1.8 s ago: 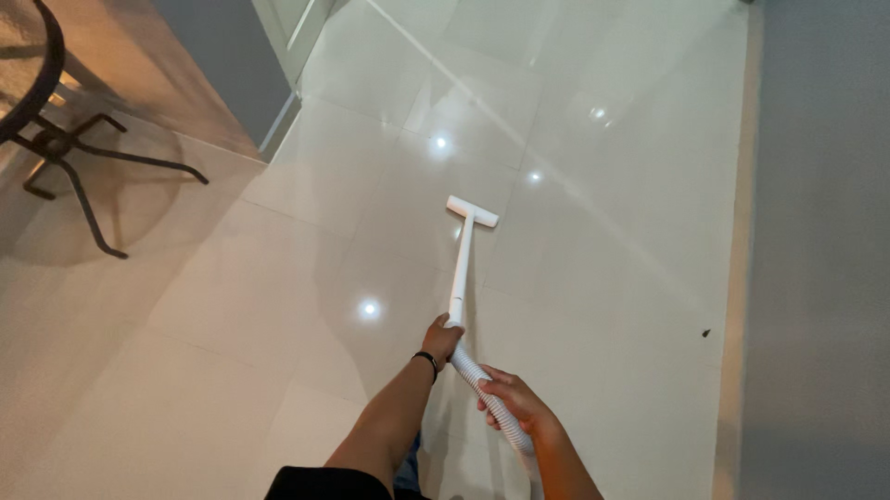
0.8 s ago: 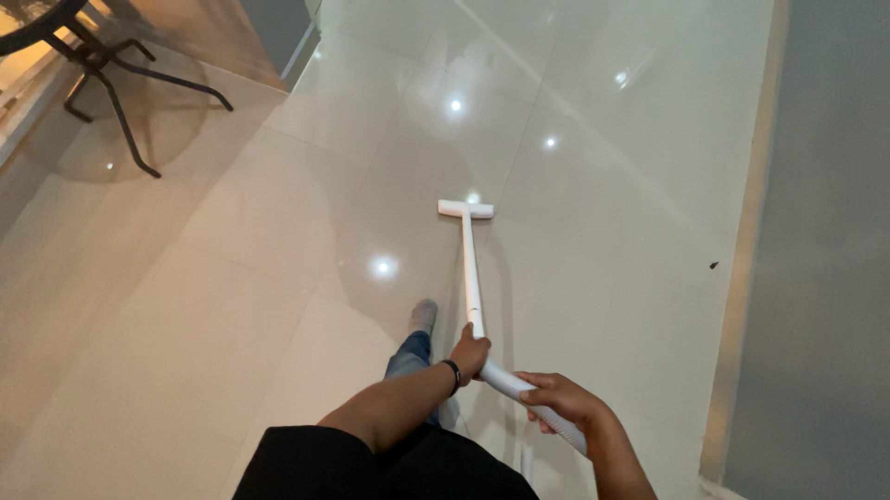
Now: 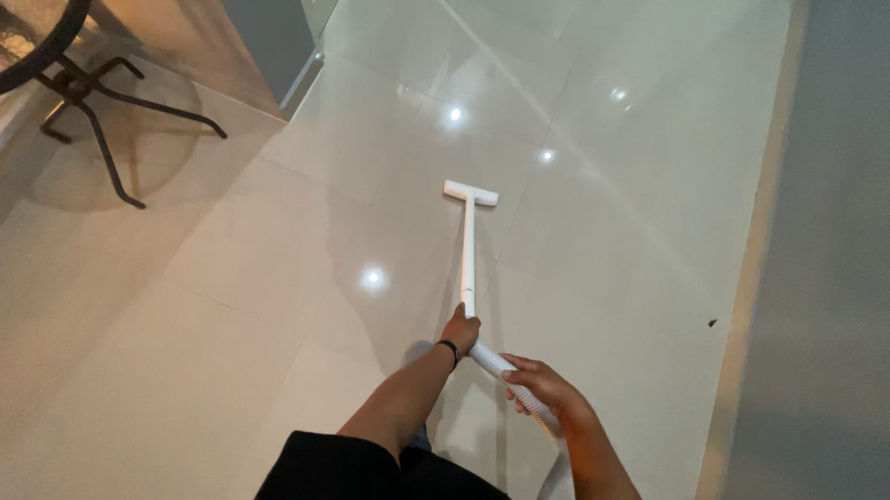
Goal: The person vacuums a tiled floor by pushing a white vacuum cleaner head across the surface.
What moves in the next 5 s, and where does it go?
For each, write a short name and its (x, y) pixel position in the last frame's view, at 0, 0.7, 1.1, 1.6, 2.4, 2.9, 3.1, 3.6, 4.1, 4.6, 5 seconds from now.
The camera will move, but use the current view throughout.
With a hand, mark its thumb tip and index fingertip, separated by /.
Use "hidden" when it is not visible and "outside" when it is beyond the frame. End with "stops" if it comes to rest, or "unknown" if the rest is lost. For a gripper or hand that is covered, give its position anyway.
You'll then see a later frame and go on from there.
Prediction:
white vacuum cleaner wand with floor head and hose: (469, 271) (462, 286) (477, 352) (467, 325) (420, 235) (429, 306) (438, 336) (426, 330) (379, 264) (374, 247) (383, 297)
left hand: (475, 320)/(458, 303) (469, 338)/(459, 311) (495, 403)/(478, 374) (480, 370)/(464, 344) (430, 287)/(418, 267) (448, 351)/(431, 330) (462, 379)/(442, 356) (451, 372)/(433, 351) (402, 310)/(387, 295) (392, 293)/(380, 278) (414, 341)/(398, 320)
right hand: (506, 375)/(498, 359) (496, 396)/(487, 378) (538, 486)/(523, 455) (524, 442)/(512, 414) (449, 337)/(450, 323) (483, 418)/(476, 396) (508, 452)/(497, 427) (495, 439)/(489, 416) (427, 360)/(424, 345) (415, 339)/(414, 324) (452, 401)/(445, 379)

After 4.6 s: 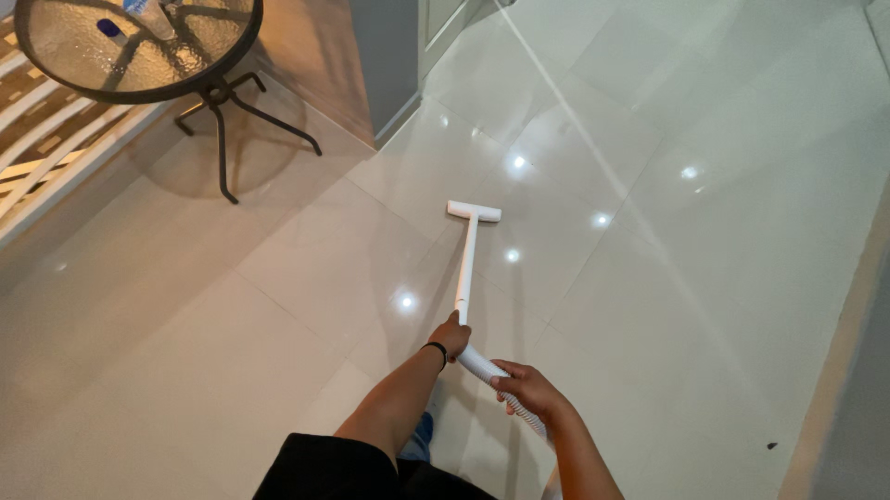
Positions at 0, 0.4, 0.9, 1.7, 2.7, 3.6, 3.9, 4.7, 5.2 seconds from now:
white vacuum cleaner wand with floor head and hose: (464, 283) (465, 332) (465, 384) (423, 284) (413, 331) (410, 343) (385, 299) (391, 314) (394, 379)
left hand: (466, 329)/(454, 311) (478, 381)/(464, 356) (498, 431)/(472, 402) (456, 339)/(427, 314) (451, 387)/(420, 358) (440, 400)/(423, 379) (404, 350)/(391, 337) (411, 368)/(394, 343) (422, 430)/(403, 404)
right hand: (492, 381)/(488, 366) (518, 450)/(508, 427) outside/(532, 487) (457, 386)/(465, 361) (459, 450)/(461, 414) (451, 476)/(446, 433) (407, 410)/(410, 377) (419, 439)/(414, 413) outside/(433, 488)

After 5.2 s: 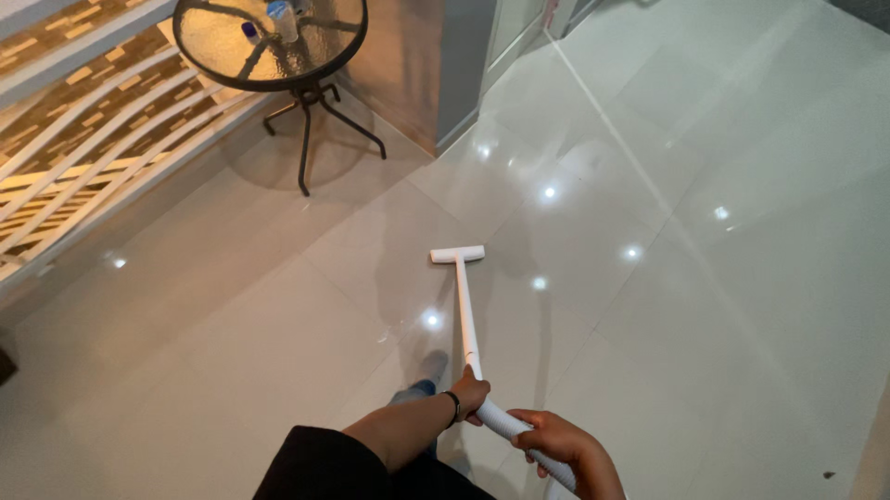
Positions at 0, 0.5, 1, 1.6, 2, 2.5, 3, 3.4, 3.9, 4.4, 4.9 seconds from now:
white vacuum cleaner wand with floor head and hose: (467, 331) (463, 290) (441, 223) (447, 267) (449, 312) (428, 263) (408, 212) (408, 228) (407, 296) (378, 264) (371, 244)
left hand: (486, 384)/(467, 365) (477, 343)/(465, 332) (448, 272)/(435, 263) (457, 319)/(442, 308) (466, 363)/(446, 348) (442, 306)/(431, 301) (412, 253)/(406, 250) (415, 273)/(406, 264) (452, 340)/(439, 325) (423, 306)/(400, 295) (415, 299)/(394, 286)
right hand: (515, 443)/(502, 419) (499, 388)/(494, 375) (453, 297)/(454, 293) (478, 359)/(470, 348) (503, 418)/(492, 400) (466, 346)/(460, 335) (424, 278)/(424, 271) (431, 302)/(430, 293) (482, 383)/(481, 369) (425, 343)/(434, 322) (396, 312)/(403, 304)

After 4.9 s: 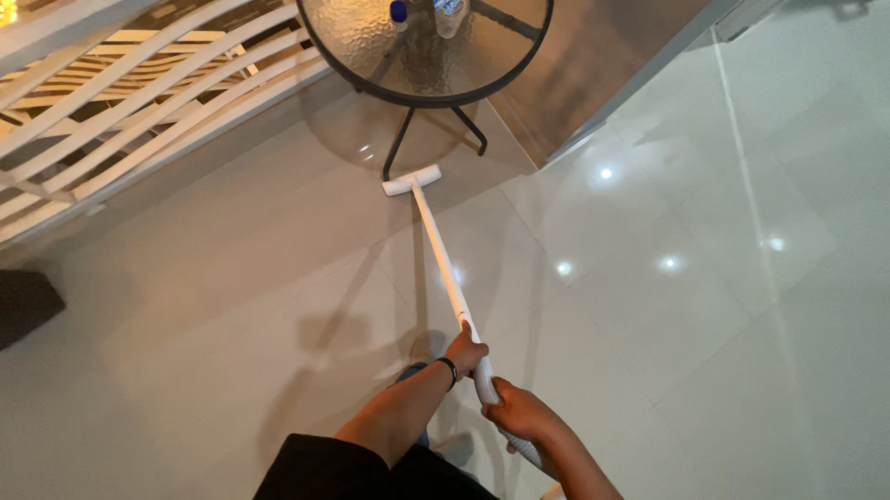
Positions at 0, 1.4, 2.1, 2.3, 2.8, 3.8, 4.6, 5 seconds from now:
white vacuum cleaner wand with floor head and hose: (451, 281) (476, 284) (448, 197) (451, 208) (467, 309) (405, 289) (343, 285) (334, 275)
left hand: (485, 348)/(459, 319) (516, 361)/(486, 323) (464, 266)/(449, 233) (467, 286)/(452, 253) (496, 382)/(476, 342) (464, 340)/(434, 314) (398, 349)/(372, 317) (384, 326)/(358, 305)
right hand: (483, 408)/(486, 384) (528, 425)/(532, 399) (462, 299)/(469, 287) (467, 325)/(474, 310) (521, 459)/(517, 425) (509, 407)/(514, 379) (399, 407)/(404, 402) (382, 380)/(390, 375)

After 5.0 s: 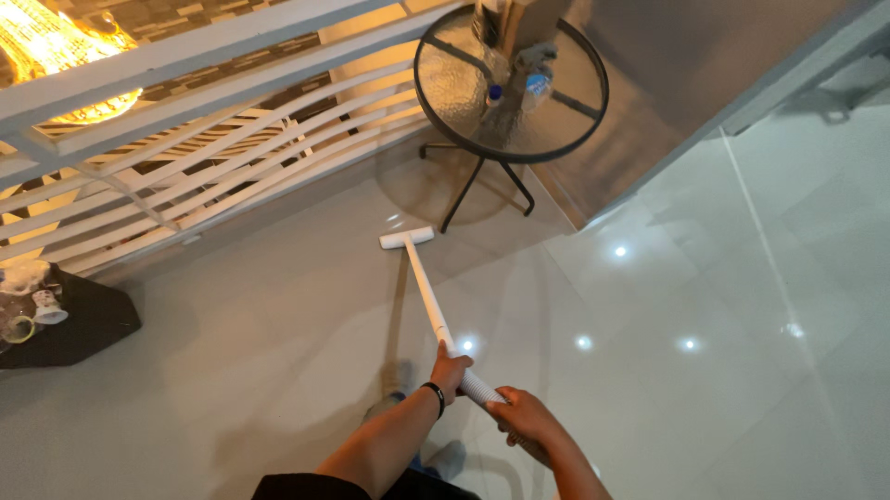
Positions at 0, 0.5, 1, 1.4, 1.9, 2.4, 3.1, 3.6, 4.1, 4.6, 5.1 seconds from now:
white vacuum cleaner wand with floor head and hose: (432, 308) (412, 248) (402, 241) (404, 285) (407, 317) (393, 266) (370, 284) (396, 342) (363, 307) (346, 273) (350, 301)
left hand: (470, 360)/(440, 340) (442, 305)/(418, 285) (420, 300)/(401, 281) (427, 342)/(407, 320) (432, 364)/(412, 348) (422, 308)/(406, 298) (405, 337)/(381, 319) (436, 387)/(414, 370) (399, 351)/(374, 340) (375, 311)/(356, 308) (386, 349)/(367, 341)
right hand: (489, 403)/(489, 402) (452, 335)/(452, 341) (427, 324)/(428, 330) (443, 383)/(440, 384) (467, 411)/(458, 400) (451, 340)/(450, 333) (418, 375)/(418, 366) (468, 441)/(465, 420) (423, 391)/(424, 373) (391, 344)/(399, 329) (400, 396)/(400, 378)

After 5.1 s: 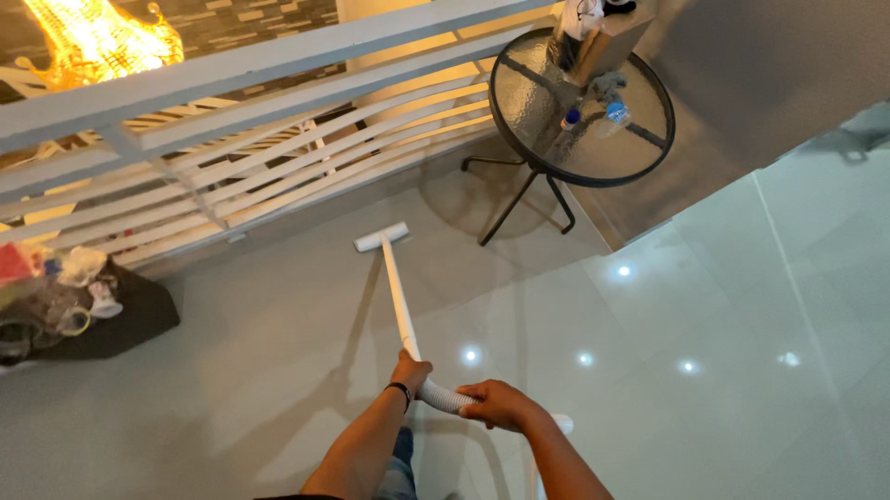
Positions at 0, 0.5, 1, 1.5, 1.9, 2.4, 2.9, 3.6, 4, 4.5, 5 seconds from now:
white vacuum cleaner wand with floor head and hose: (402, 312) (421, 372) (387, 342) (351, 315) (350, 324) (383, 368) (383, 394) (308, 335) (291, 319) (319, 379) (315, 419)
left hand: (430, 362)/(409, 351) (458, 407)/(437, 396) (424, 372)/(405, 368) (386, 355)/(374, 349) (390, 360)/(376, 354) (429, 395)/(407, 389) (431, 421)/(413, 413) (356, 378)/(328, 367) (337, 359)/(308, 349) (367, 403)/(342, 391) (372, 435)/(347, 420)
right hand: (461, 413)/(456, 394) (513, 462)/(501, 438) (465, 424)/(463, 400) (414, 387)/(420, 371) (406, 406)/(412, 389) (464, 453)/(464, 429) (469, 484)/(469, 459) (367, 416)/(374, 420) (346, 398)/(351, 398) (391, 461)/(392, 459) outside

